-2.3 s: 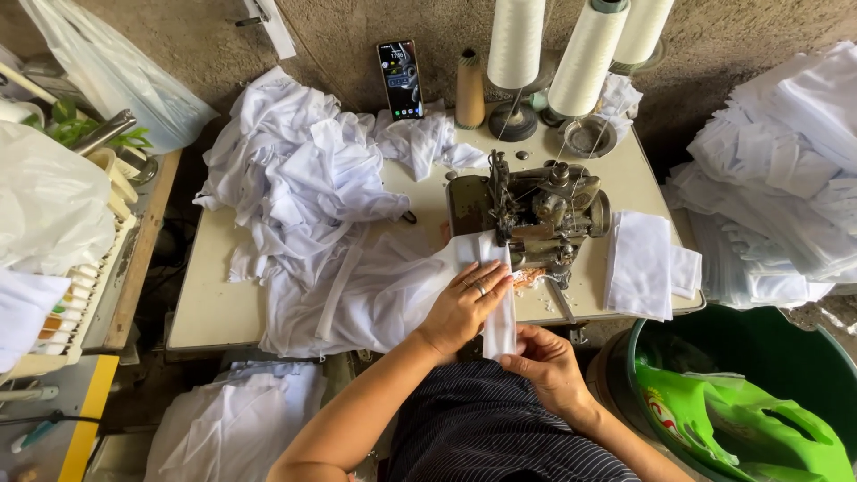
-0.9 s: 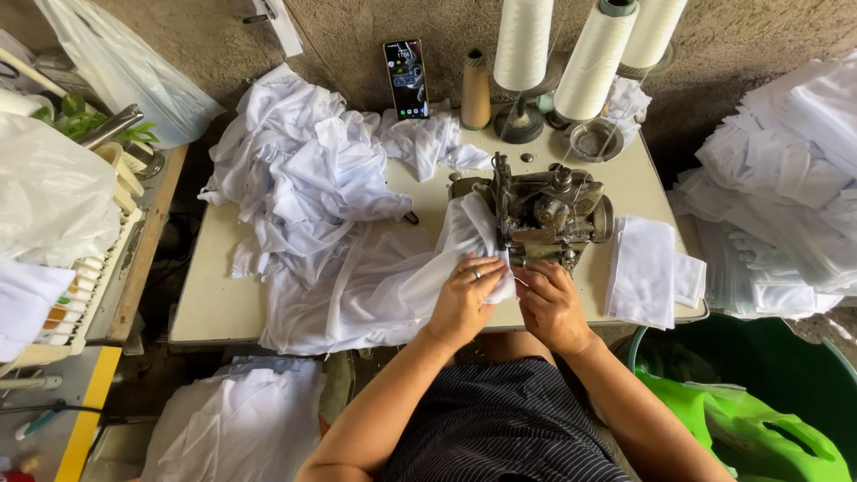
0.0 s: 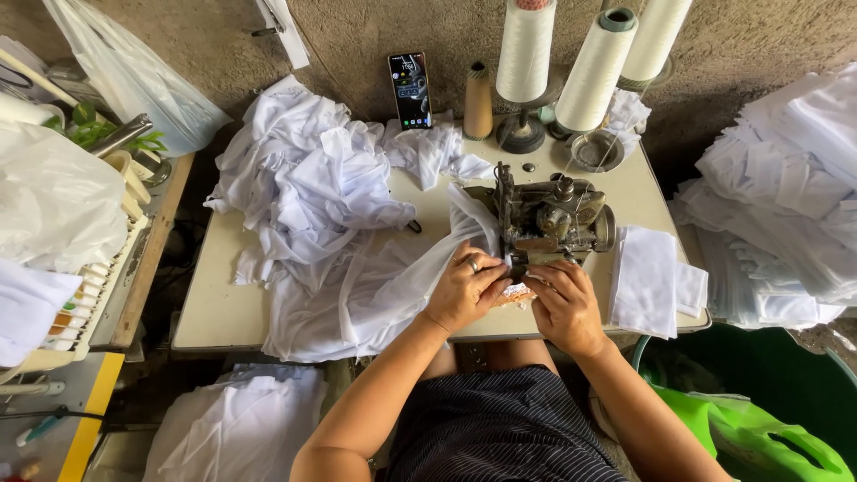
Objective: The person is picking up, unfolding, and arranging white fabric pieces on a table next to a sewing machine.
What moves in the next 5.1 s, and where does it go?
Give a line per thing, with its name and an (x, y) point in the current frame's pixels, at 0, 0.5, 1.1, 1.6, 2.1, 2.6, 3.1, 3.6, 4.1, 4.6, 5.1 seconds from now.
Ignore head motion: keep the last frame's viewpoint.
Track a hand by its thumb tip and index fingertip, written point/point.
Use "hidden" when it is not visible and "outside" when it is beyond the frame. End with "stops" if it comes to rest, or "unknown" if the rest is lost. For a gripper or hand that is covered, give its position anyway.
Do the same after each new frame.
white fabric garment piece: (402, 292) (394, 301) (413, 319) (396, 325) (372, 296) (363, 297) (364, 299) (360, 299) (353, 314) (351, 309) (345, 314)
left hand: (511, 277)/(506, 271) (489, 247)/(491, 234) (539, 319)/(541, 292) (413, 296)/(422, 289) (440, 352)/(424, 320) (427, 341)/(420, 333) (422, 330)/(419, 332) (411, 313)/(407, 314) (396, 303)/(394, 304) (403, 310)/(401, 309) (378, 291)/(376, 289)
right hand: (541, 286)/(522, 279) (555, 320)/(540, 313) (480, 368)/(476, 342) (464, 362)/(459, 332) (468, 352)/(462, 343) (446, 344)/(443, 335) (444, 347)/(440, 334) (443, 342)/(444, 329) (410, 305)/(416, 308) (407, 315)/(420, 302) (399, 299)/(403, 282)

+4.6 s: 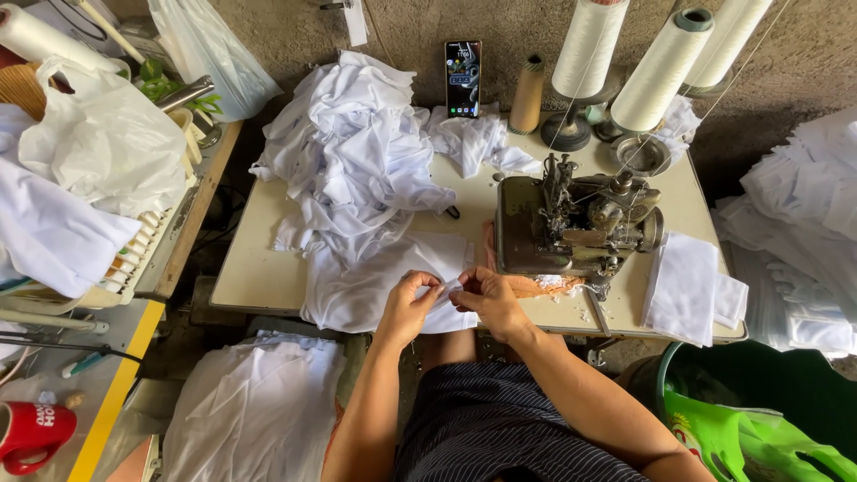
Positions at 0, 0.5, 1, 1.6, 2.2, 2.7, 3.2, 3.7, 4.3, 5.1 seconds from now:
white fabric garment piece: (391, 281) (389, 284) (388, 285) (404, 287) (416, 280) (410, 290) (454, 269) (443, 275) (459, 273) (462, 276)
left hand: (442, 287)/(440, 287) (422, 265)/(421, 263) (436, 256)/(430, 260) (393, 225)/(399, 236) (403, 229)/(407, 233) (385, 260)/(389, 258) (472, 168)/(478, 168) (541, 268)/(542, 258) (585, 297)/(575, 263) (660, 309)/(650, 297)
right hand: (445, 293)/(457, 282) (442, 274)/(447, 259) (435, 268)/(438, 265) (446, 275)/(453, 274) (464, 284)/(468, 283) (425, 290)/(425, 256) (486, 336)/(493, 324) (507, 342)/(505, 345) (640, 309)/(639, 306) (660, 310)/(666, 311)

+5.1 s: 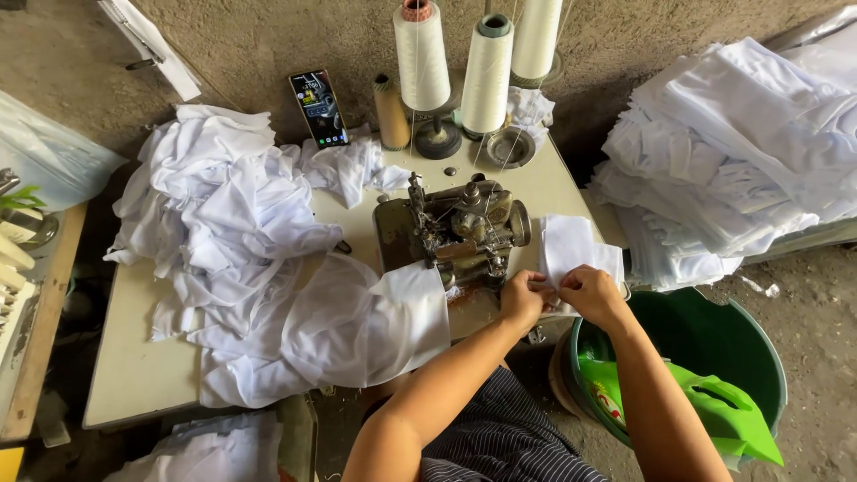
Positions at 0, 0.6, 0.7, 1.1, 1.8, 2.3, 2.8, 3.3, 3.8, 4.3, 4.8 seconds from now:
white fabric strip: (568, 252) (566, 252) (566, 250) (559, 251) (576, 279) (414, 318) (404, 363) (408, 343) (421, 334) (425, 343) (422, 332)
left hand: (557, 290)/(547, 280) (555, 289)/(538, 280) (556, 289)/(537, 279) (544, 292)/(544, 286) (576, 326)/(561, 271) (415, 286)/(415, 295) (417, 333)/(413, 320) (387, 293)/(381, 289) (389, 287)/(385, 282) (412, 290)/(396, 290) (398, 279)/(394, 268)
right hand: (556, 292)/(562, 290) (553, 296)/(557, 291) (552, 296)/(557, 291) (557, 290)/(560, 288) (603, 280)/(596, 252) (428, 345)/(436, 325) (414, 367)/(395, 336) (440, 340)/(427, 343) (468, 363)/(451, 360) (454, 394)/(449, 396) (466, 379)/(461, 375)

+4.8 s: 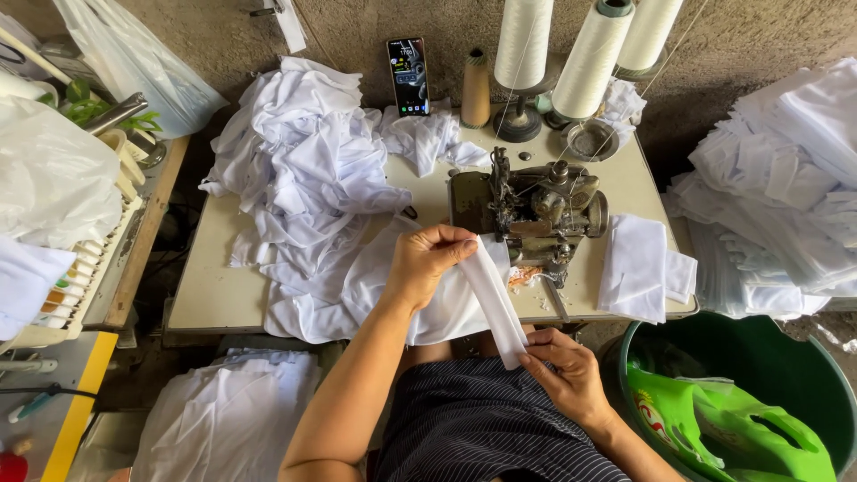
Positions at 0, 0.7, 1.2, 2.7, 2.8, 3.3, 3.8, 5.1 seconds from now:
white fabric garment piece: (395, 288) (395, 288) (395, 288) (397, 276) (398, 271) (404, 263) (399, 265) (393, 258)
white fabric strip: (493, 303) (490, 302) (499, 304) (492, 299) (497, 286) (490, 262) (490, 243) (473, 203)
left hand: (474, 248)/(471, 238) (472, 241)/(476, 235) (494, 237)/(488, 228) (491, 276)/(505, 257) (497, 270)/(506, 256) (496, 272)/(505, 258) (495, 275)/(508, 262) (501, 253)/(499, 251)
right hand: (522, 359)/(517, 354) (521, 359)/(523, 361) (508, 362)/(515, 337) (498, 345)/(492, 342) (515, 312)/(500, 301) (520, 279)/(501, 270) (516, 276)/(505, 268) (519, 292)/(516, 275)

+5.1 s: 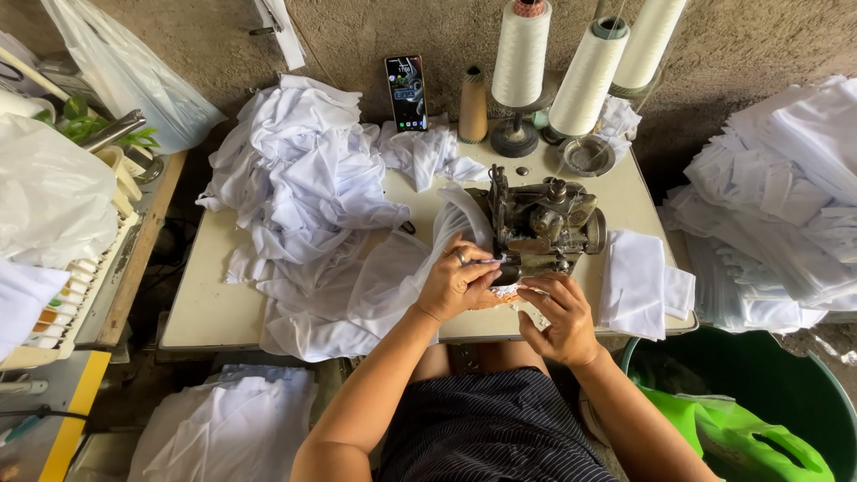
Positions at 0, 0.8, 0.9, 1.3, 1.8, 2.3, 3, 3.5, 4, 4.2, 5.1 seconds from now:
white fabric garment piece: (395, 288) (389, 302) (387, 299) (393, 303) (392, 316) (397, 346) (427, 322) (407, 311) (392, 310) (358, 328) (433, 320)
white fabric strip: hidden hidden hidden hidden hidden hidden hidden (631, 278) (631, 278) (623, 278) (512, 322)
left hand: (499, 270)/(498, 268) (512, 292)/(509, 286) (523, 289)/(516, 280) (381, 281)/(363, 271) (378, 276)/(386, 282) (342, 368)/(346, 351) (476, 263)/(468, 252) (521, 302)/(506, 267) (516, 314)/(498, 279) (501, 322)/(487, 295) (545, 347)/(529, 319)
right hand: (518, 310)/(515, 293) (489, 326)/(490, 315) (490, 321)/(490, 311) (442, 343)/(441, 350) (444, 361)/(428, 329) (440, 350)/(432, 341) (461, 343)/(463, 344) (476, 356)/(470, 359) (639, 315)/(626, 284) (629, 312)/(627, 307) (535, 295)/(544, 285)

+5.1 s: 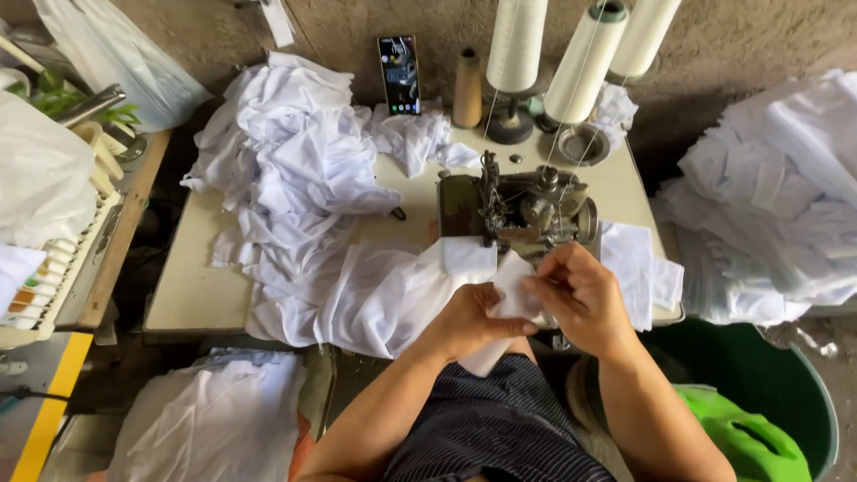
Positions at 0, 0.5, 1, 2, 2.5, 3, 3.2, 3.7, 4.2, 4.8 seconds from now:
white fabric strip: (506, 305) (480, 287) (481, 300) (487, 293) (492, 297) (489, 307) (491, 310) (485, 334) (486, 311) (484, 292)
left hand: (538, 332)/(522, 303) (507, 275)/(492, 301) (445, 244)/(438, 251) (466, 241)/(463, 232) (491, 237)/(488, 229) (483, 243)/(478, 233) (486, 244)/(480, 233) (515, 296)/(496, 252) (479, 286)/(502, 269) (485, 308)/(478, 335)
right hand: (529, 279)/(539, 270) (485, 316)/(482, 269) (513, 323)/(512, 323) (515, 351)/(511, 347) (489, 367)/(490, 371) (493, 374)/(494, 381) (495, 372)/(503, 384) (484, 375)/(486, 372) (486, 364)/(490, 357) (494, 341)/(501, 330)

